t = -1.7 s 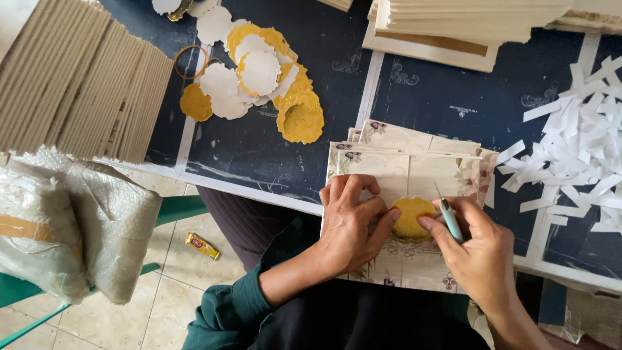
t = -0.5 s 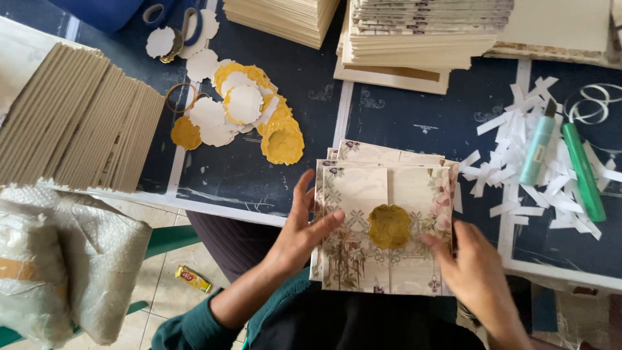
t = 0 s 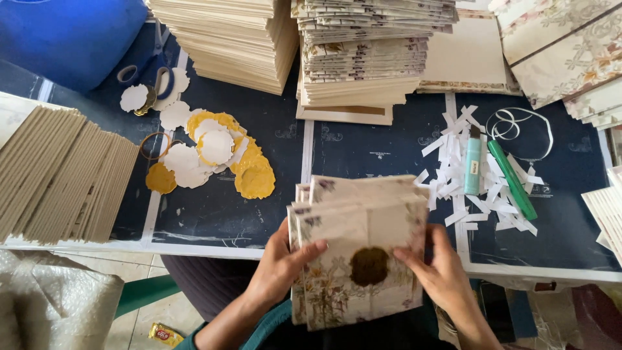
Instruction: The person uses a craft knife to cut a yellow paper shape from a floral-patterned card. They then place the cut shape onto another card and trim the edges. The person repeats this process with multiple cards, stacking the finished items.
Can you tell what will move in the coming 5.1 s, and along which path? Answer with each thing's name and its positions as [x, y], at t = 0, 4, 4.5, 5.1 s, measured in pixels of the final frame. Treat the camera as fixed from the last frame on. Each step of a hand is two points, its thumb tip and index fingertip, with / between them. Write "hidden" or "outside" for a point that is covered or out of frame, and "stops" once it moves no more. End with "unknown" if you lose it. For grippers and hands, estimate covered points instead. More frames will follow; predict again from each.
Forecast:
thick stack of floral cards: hidden [602, 308] [404, 256] [350, 147]
left hand: [323, 244]/[320, 222] [494, 200]/[493, 241] [336, 233]/[348, 209] [314, 193]/[276, 106]
right hand: [400, 251]/[416, 234] outside [459, 270]/[497, 183] [390, 201]/[417, 144]

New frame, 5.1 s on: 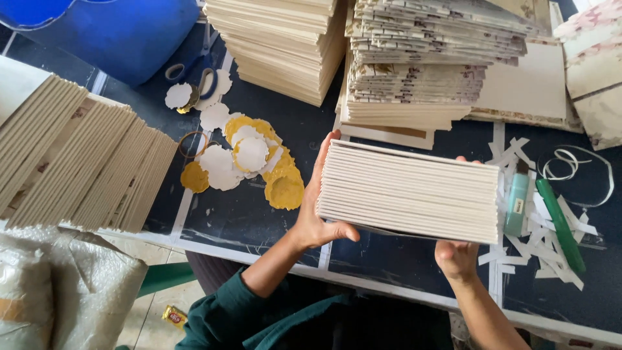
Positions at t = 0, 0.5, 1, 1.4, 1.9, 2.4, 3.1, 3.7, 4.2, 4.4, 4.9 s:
light blue craft knife: [517, 201] [517, 201] [517, 201] [517, 201] [517, 201] [527, 186] [452, 252] [430, 257] [403, 256] [412, 258] [434, 263]
thick stack of floral cards: [408, 192] [428, 133] [433, 140] stops
floral gatefold card: hidden hidden [468, 166] [420, 221] [395, 255] [385, 260] stops
gold paper seal: hidden hidden hidden [281, 194] [258, 196] [371, 253] [365, 238] [379, 236] [391, 246] [398, 255] [405, 250]
left hand: [363, 236]/[331, 135] [391, 161]/[342, 95] [292, 188]/[283, 172] [306, 203]/[283, 197] [256, 199]/[244, 190] [368, 258]/[360, 247] [370, 248]/[365, 237] [373, 246]/[382, 255] [389, 258]/[387, 277] [391, 261]/[376, 283] [393, 256]/[395, 228]
right hand: [435, 245]/[473, 187] [436, 180]/[459, 159] [484, 160]/[510, 170] [462, 234]/[471, 238] [449, 251]/[453, 243] [522, 189]/[538, 194] [436, 255]/[451, 235] [425, 268]/[428, 238] [404, 272]/[406, 234] [420, 268]/[417, 236] [514, 257]/[540, 226]

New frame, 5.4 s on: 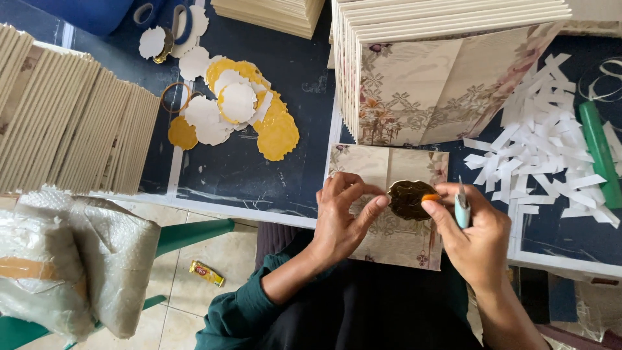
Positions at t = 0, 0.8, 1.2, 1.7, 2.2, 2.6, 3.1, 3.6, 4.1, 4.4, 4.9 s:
light blue craft knife: [463, 209] [418, 202] [497, 135] [541, 202] [458, 219] [391, 222] [473, 215] [499, 217] [438, 214] [422, 212] [435, 210]
gold paper seal: [412, 200] [386, 205] [384, 207] [384, 207] hidden hidden hidden hidden hidden hidden hidden
floral gatefold card: hidden hidden [456, 90] [476, 107] [383, 219] stops
gold paper seal: hidden hidden hidden [271, 138] [315, 170] [381, 210] [390, 206] [374, 202] [392, 212] stops
left hand: [385, 202]/[381, 191] [375, 206]/[361, 204] [331, 177]/[318, 165] [272, 149]/[268, 145] [321, 185]/[310, 169] [376, 225]/[363, 231] [383, 220]/[387, 186] [374, 211]/[373, 178] [378, 206]/[369, 207] [376, 204]/[362, 211] [367, 201]/[344, 201]
right hand: [427, 207]/[434, 195] [397, 201]/[406, 194] [446, 133]/[497, 119] [546, 133]/[545, 150] [437, 228]/[456, 195] [398, 237]/[389, 202] [426, 227]/[469, 182] [446, 209]/[484, 174] [406, 210]/[415, 200] [398, 209]/[412, 202] [415, 209]/[430, 198]

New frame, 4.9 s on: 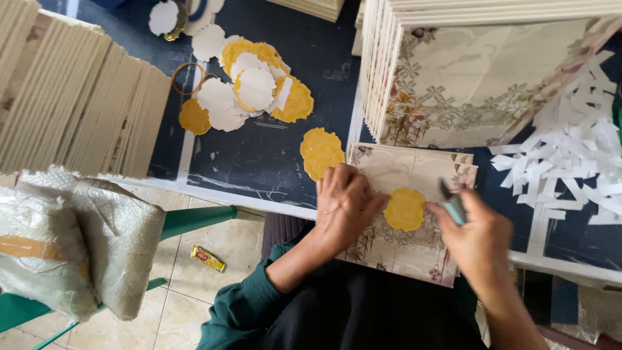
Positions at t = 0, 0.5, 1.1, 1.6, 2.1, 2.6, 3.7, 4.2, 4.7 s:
light blue craft knife: [454, 208] [560, 102] [522, 236] [412, 227] [501, 186] [432, 234] [481, 248] [482, 241] [455, 209]
floral gatefold card: [491, 83] [493, 76] [438, 199] [401, 220] [401, 220] [401, 220] [401, 212] [398, 213] [404, 214]
gold paper seal: hidden [302, 154] [295, 179] [354, 191] [403, 205] [405, 199] [451, 235] [451, 226] [419, 208]
left hand: [385, 196]/[361, 196] [318, 190]/[306, 159] [296, 187]/[294, 194] [349, 207]/[350, 197] [398, 219]/[405, 196] [409, 203]/[416, 183] [401, 174]/[397, 149] [394, 179]/[386, 149] [400, 204]/[389, 207]
right hand: [433, 206]/[449, 196] [506, 94]/[549, 89] [492, 225]/[497, 233] [414, 243]/[418, 206] [499, 204]/[512, 179] [430, 223]/[424, 218] [460, 234]/[450, 228] [458, 229]/[453, 211] [427, 208]/[432, 207]

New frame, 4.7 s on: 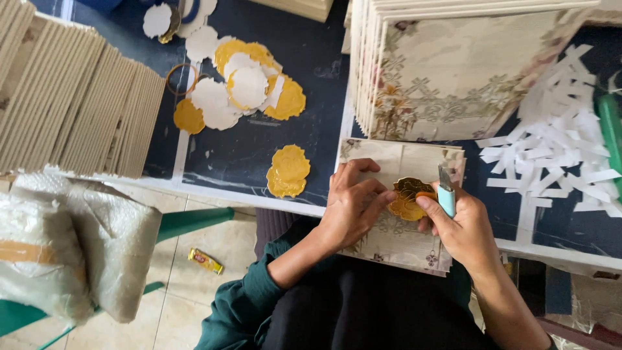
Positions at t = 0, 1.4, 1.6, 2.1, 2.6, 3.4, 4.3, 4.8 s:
light blue craft knife: [446, 198] [545, 89] [586, 117] [577, 194] [411, 207] [437, 214] [434, 196] [516, 193]
gold paper seal: [411, 198] [397, 199] [397, 199] hidden hidden hidden hidden hidden
floral gatefold card: hidden [476, 69] [490, 76] [476, 137] [397, 202] stops
gold paper seal: hidden [287, 161] [288, 163] [283, 159] [397, 197] [408, 189] [399, 200] [395, 200]
left hand: [392, 193]/[383, 197] [302, 177]/[286, 160] [281, 175]/[281, 154] [287, 171]/[288, 177] [395, 203]/[388, 215] [402, 201]/[399, 204] [387, 198]/[370, 207] [344, 196]/[322, 174]
right hand: [419, 199]/[424, 198] [479, 87]/[536, 83] [543, 89]/[569, 97] [539, 174]/[543, 186] [414, 223]/[416, 184] [407, 216]/[440, 185] [412, 194]/[425, 186] unknown

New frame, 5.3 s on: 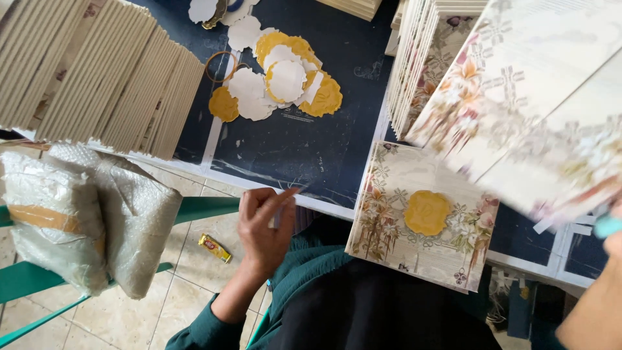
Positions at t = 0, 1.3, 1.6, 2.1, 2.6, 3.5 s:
light blue craft knife: [607, 227] [479, 229] [443, 218] [563, 208] [565, 207] [515, 233]
floral gatefold card: [530, 112] [428, 224] [428, 224] [428, 224] [428, 224] [424, 228]
gold paper seal: [287, 197] [440, 201] [438, 205] [438, 203] [439, 193] [484, 218]
left hand: [292, 201]/[292, 190] [424, 206]/[415, 197] [433, 217]/[435, 217] [421, 201]/[397, 226] [422, 196]/[398, 222] [438, 185]/[429, 157]
right hand: [611, 199]/[601, 186] [467, 239]/[482, 203] [442, 235]/[451, 192] [551, 216]/[578, 191] [536, 206]/[591, 166] [502, 219]/[506, 206]

